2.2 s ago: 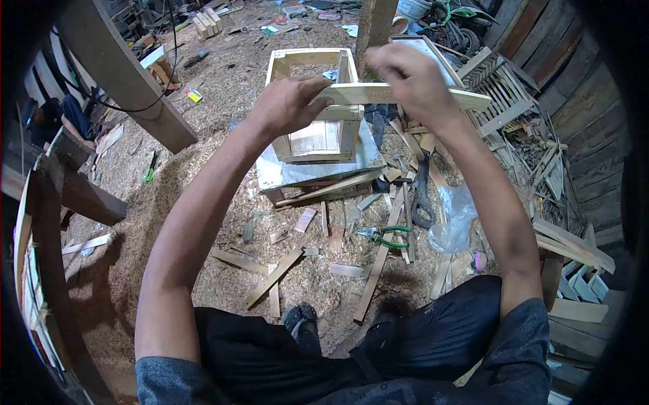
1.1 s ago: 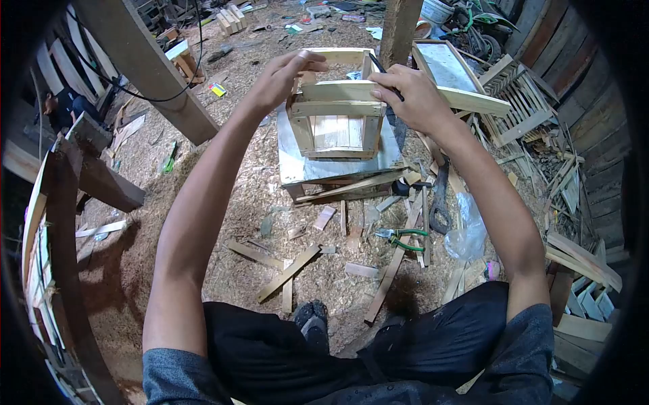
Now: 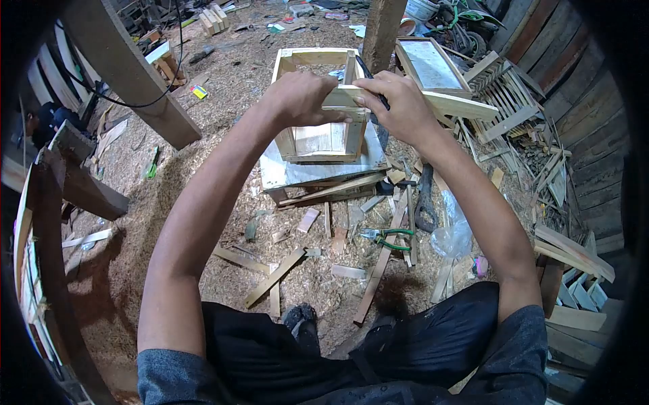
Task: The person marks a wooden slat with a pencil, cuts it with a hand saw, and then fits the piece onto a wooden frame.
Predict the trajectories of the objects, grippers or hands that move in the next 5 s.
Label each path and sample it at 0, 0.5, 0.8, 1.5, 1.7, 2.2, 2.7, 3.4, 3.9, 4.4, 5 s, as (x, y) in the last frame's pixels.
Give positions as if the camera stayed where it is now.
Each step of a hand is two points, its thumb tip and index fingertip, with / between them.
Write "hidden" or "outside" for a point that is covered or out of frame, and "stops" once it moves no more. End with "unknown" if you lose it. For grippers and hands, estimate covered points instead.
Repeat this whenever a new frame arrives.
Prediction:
long pale wooden slat: (387, 98) (388, 99) (388, 98) (377, 94) (369, 94) (373, 94) (380, 95) (376, 94) (383, 98) (385, 96) (376, 90)
dark pencil: (372, 82) (372, 82) (372, 80) (382, 78) (375, 79) (381, 77) (383, 79) (378, 77) (382, 80) (396, 69) (380, 65)
left hand: (347, 123)/(323, 96) (350, 126)/(320, 98) (352, 125)/(318, 97) (318, 58)/(317, 73) (269, 55)/(304, 79) (272, 58)/(304, 83) (322, 102)/(312, 97) (320, 53)/(318, 80) (348, 120)/(325, 93) (347, 122)/(324, 94) (301, 69)/(303, 73)
right hand: (361, 95)/(357, 85) (361, 96)/(357, 87) (362, 95)/(359, 85) (367, 96)/(371, 84) (362, 94)/(363, 80) (369, 92)/(369, 79) (370, 96)/(371, 82) (368, 93)/(367, 83) (371, 98)/(370, 85) (381, 95)/(382, 67) (373, 88)/(372, 77)

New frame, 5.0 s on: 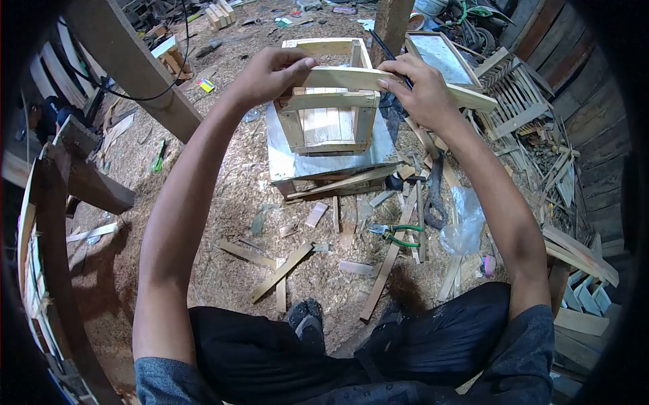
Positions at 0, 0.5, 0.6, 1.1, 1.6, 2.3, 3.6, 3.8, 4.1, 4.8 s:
dark pencil: (391, 57) (390, 59) (391, 59) (390, 61) (394, 60) (388, 60) (389, 66) (406, 58) (423, 49) (531, 72)
left hand: (311, 59)/(313, 64) (309, 66)/(308, 74) (310, 67)/(309, 74) (310, 67)/(308, 77) (315, 72)/(315, 77) (334, 80)/(324, 82) (341, 84)/(321, 81) (340, 83)/(319, 80) (341, 86)/(323, 80) (344, 84)/(325, 79)
right hand: (384, 80)/(383, 68) (387, 80)/(384, 67) (387, 79)/(385, 66) (385, 81)/(383, 68) (391, 81)/(389, 68) (386, 79)/(383, 67) (382, 86)/(382, 73) (390, 82)/(395, 62) (399, 79)/(406, 47) (486, 59)/(504, 18)

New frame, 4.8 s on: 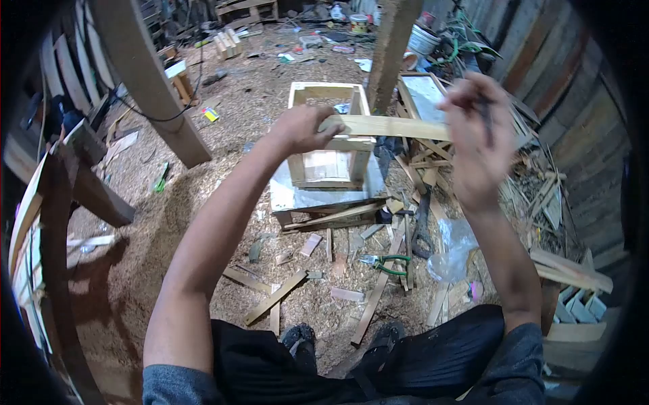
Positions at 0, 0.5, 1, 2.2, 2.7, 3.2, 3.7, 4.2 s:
dark pencil: (486, 116) (451, 107) (376, 108) (364, 107) (368, 110) (361, 111) (364, 111) (390, 111)
left hand: (343, 127)/(327, 121) (342, 127)/(326, 124) (345, 137)/(333, 122) (304, 109)/(304, 109) (303, 127)/(305, 124) (312, 117)/(308, 126) (330, 135)/(324, 129) (330, 132)/(321, 129)
right hand: (451, 112)/(469, 76) (422, 122)/(435, 82) (374, 129)/(374, 118) (355, 137)/(355, 109) (361, 121)/(358, 113) (355, 121)/(353, 114) (356, 119)/(351, 111) (378, 106)/(375, 93)

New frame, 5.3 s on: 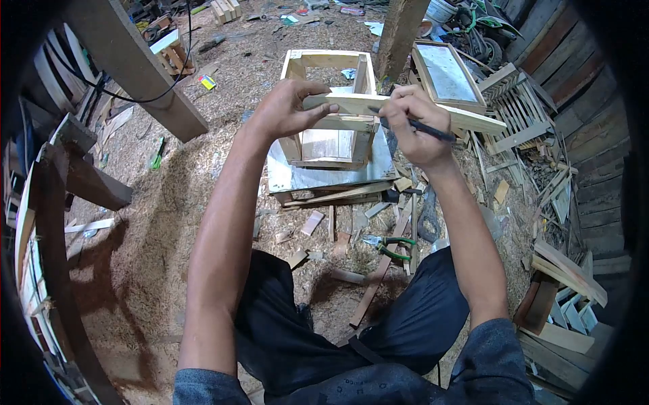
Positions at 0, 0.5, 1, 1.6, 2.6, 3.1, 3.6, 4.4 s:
dark pencil: (414, 124) (400, 128) stops
left hand: (336, 110)/(328, 95) (333, 110)/(326, 97) (332, 96)/(324, 105) stops
right hand: (391, 102)/(387, 109) (368, 117)/(371, 119) (363, 116)/(366, 115) stops

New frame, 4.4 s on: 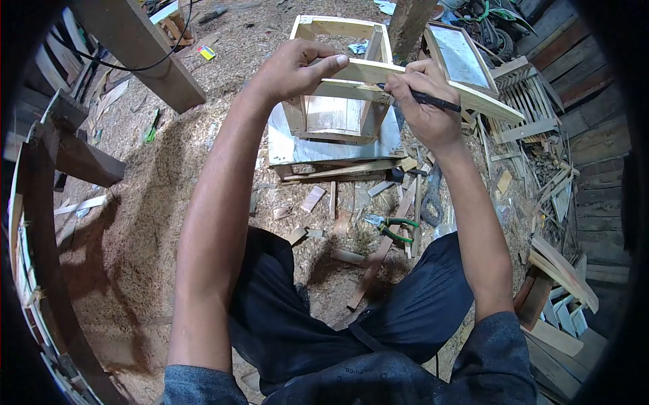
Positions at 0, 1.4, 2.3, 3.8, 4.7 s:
long pale wooden slat: (407, 78) (416, 80) (428, 96) (216, 105) (209, 128)
dark pencil: (420, 97) (418, 85) (435, 99) (239, 85) (222, 135)
box-shaped wooden frame: (338, 84) (338, 84) (347, 82) (215, 135) (201, 150)
left hand: (347, 62)/(335, 72) (349, 75)/(338, 32) (364, 95)/(344, 63) (207, 140)/(189, 132) (200, 170)/(196, 156)
right hand: (387, 81)/(389, 82) (392, 58)/(392, 58) (412, 105)/(419, 77) (215, 97)/(240, 94) (226, 139)/(230, 132)

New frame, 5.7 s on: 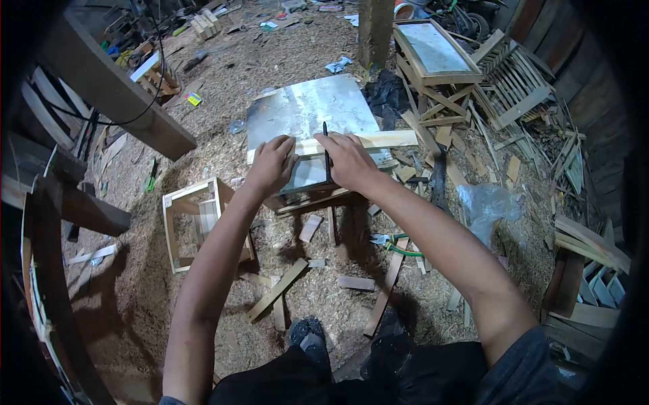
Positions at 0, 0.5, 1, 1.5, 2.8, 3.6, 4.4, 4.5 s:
long pale wooden slat: (333, 145) (356, 136) (357, 136) (357, 136) (356, 135) (370, 153) stops
dark pencil: (327, 152) (358, 149) (399, 156) (425, 196) hidden (422, 209) stops
dark-handled hand saw: (439, 177) (439, 177) (439, 177) (439, 177) (449, 167) (348, 179) (345, 183) (345, 183)
left hand: (295, 159)/(294, 137) (325, 149)/(326, 132) (379, 165)/(382, 155) (423, 206)/(420, 210) (362, 150)/(362, 141) (330, 172)/(328, 159) (326, 175)/(331, 164) (326, 175)/(331, 165)
right hand: (333, 155)/(317, 136) (363, 149)/(357, 130) (398, 167)/(398, 147) (429, 209)/(431, 188) (438, 195)/(454, 180) (365, 229)/(369, 207) (356, 229)/(361, 203) (356, 230)/(362, 204)

